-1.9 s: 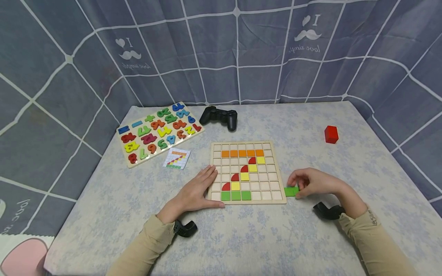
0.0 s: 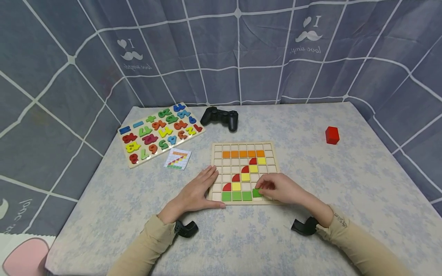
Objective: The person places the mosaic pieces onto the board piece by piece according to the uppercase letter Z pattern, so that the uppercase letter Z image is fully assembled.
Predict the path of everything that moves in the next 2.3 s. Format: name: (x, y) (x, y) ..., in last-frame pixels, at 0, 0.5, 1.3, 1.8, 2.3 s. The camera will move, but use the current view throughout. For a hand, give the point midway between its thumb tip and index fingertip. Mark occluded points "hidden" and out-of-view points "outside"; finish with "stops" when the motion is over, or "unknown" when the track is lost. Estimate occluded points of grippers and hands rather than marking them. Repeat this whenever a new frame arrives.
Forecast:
right hand: (256, 192) (264, 198) (286, 199) (290, 196) (290, 193)

